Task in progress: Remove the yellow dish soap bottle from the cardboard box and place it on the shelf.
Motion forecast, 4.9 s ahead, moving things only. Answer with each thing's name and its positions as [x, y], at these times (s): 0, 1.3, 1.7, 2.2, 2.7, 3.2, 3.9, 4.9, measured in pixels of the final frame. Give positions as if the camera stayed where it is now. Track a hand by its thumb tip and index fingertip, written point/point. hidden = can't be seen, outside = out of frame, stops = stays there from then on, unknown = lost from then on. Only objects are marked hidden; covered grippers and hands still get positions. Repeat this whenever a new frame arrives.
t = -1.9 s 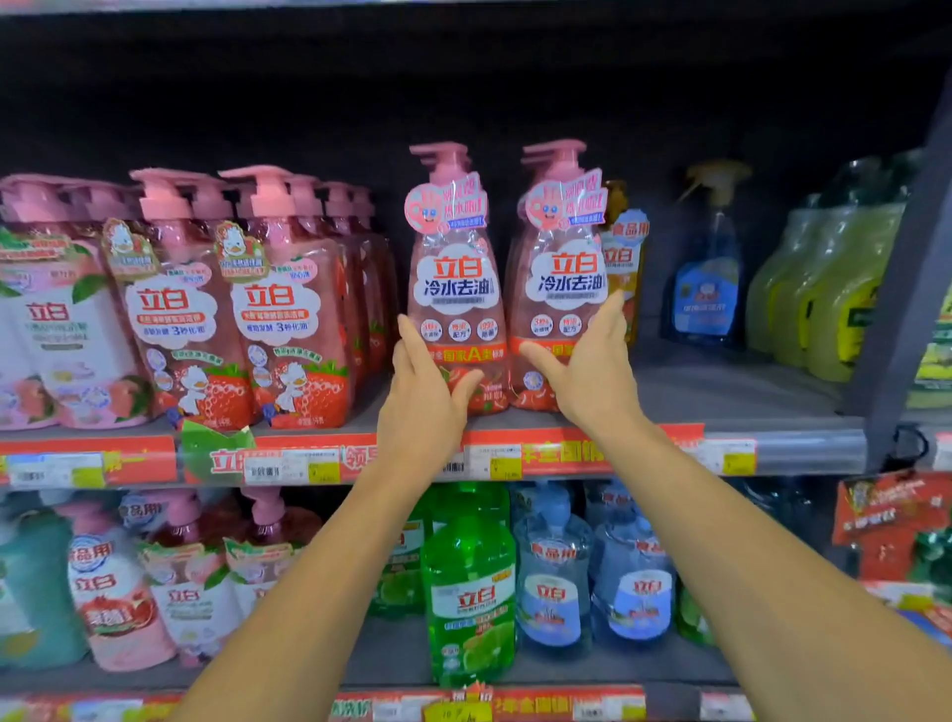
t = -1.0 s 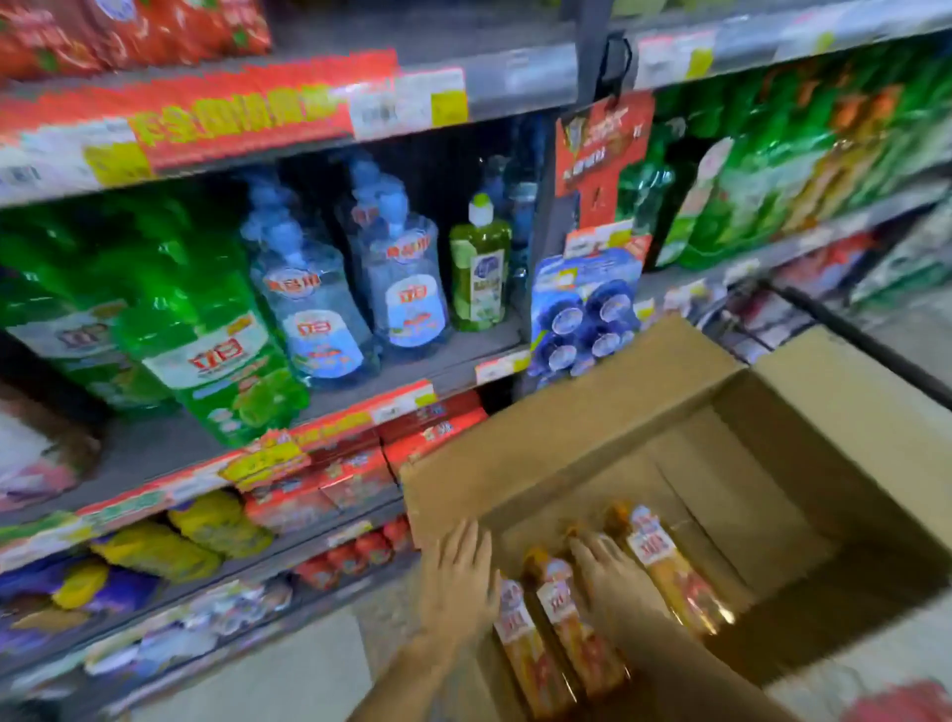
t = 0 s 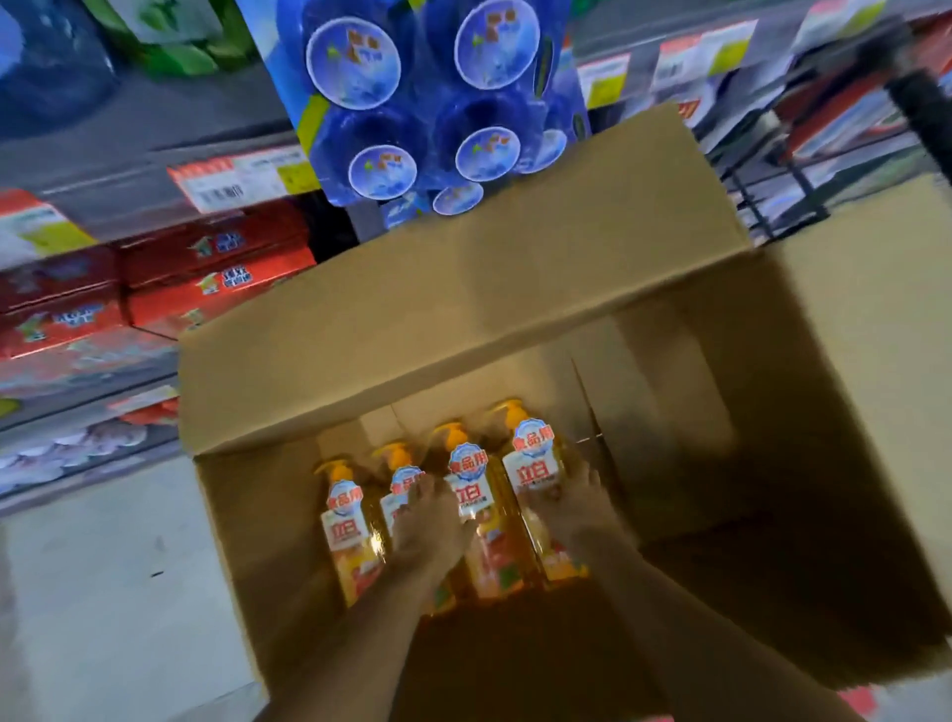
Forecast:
yellow dish soap pump bottle: [414, 529] [433, 501] outside hidden hidden hidden hidden hidden
yellow dish soap pump bottle: [543, 494] [565, 501] [448, 544] hidden hidden hidden hidden hidden
left hand: [482, 515]/[444, 478] [458, 500]/[398, 425] outside unknown
right hand: [516, 494]/[562, 460] [527, 505]/[585, 435] [355, 611]/[491, 369] unknown

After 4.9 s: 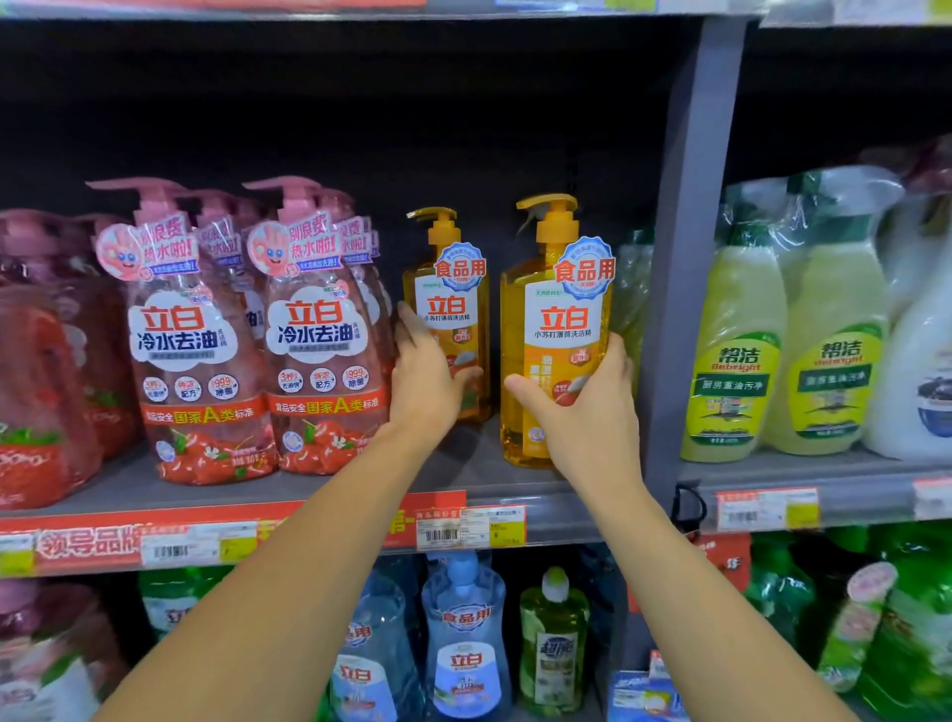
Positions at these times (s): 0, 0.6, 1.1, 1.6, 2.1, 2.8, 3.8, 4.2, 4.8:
yellow dish soap pump bottle: [555, 351] [555, 353] [553, 349] [536, 330] [521, 319] stops
left hand: [476, 364]/[403, 299] [449, 365]/[398, 304] [508, 437]/[471, 451] [507, 485]/[441, 493] [507, 483]/[443, 492] [490, 490]/[441, 473] outside outside outside
right hand: [510, 372]/[600, 329] [514, 373]/[608, 327] [512, 378]/[601, 334] [504, 354]/[570, 326] [500, 350]/[560, 316] [483, 431]/[513, 394] outside outside outside

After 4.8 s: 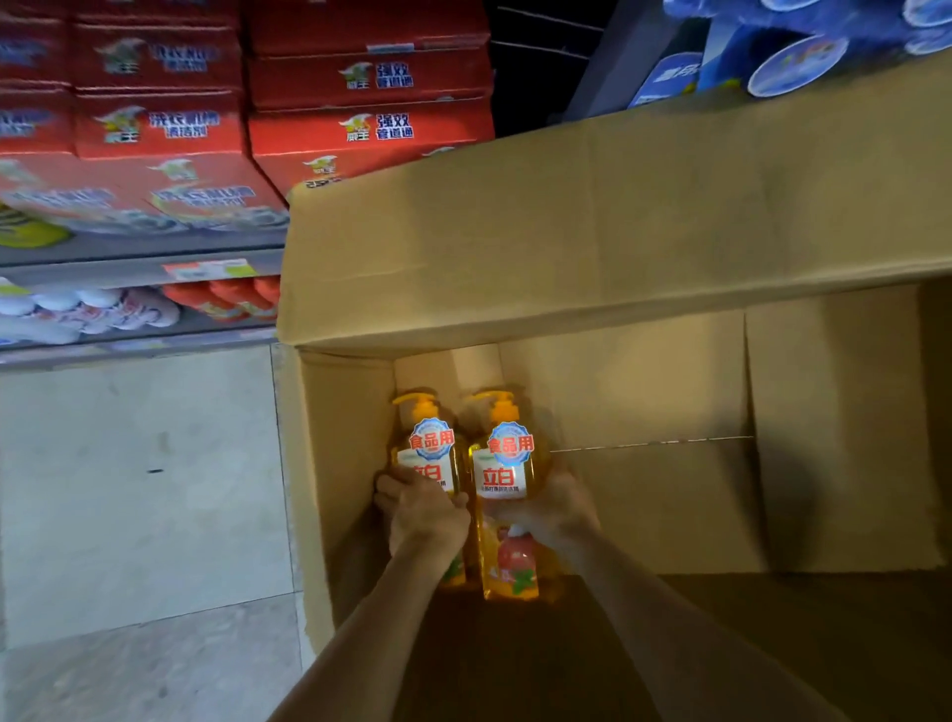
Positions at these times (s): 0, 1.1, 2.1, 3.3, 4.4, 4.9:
yellow dish soap pump bottle: [431, 491] [491, 524] hidden hidden hidden hidden
yellow dish soap pump bottle: [509, 506] [625, 542] hidden hidden hidden hidden
left hand: [466, 490]/[401, 463] [534, 525]/[465, 467] unknown
right hand: [472, 514]/[523, 477] [607, 578]/[622, 493] unknown

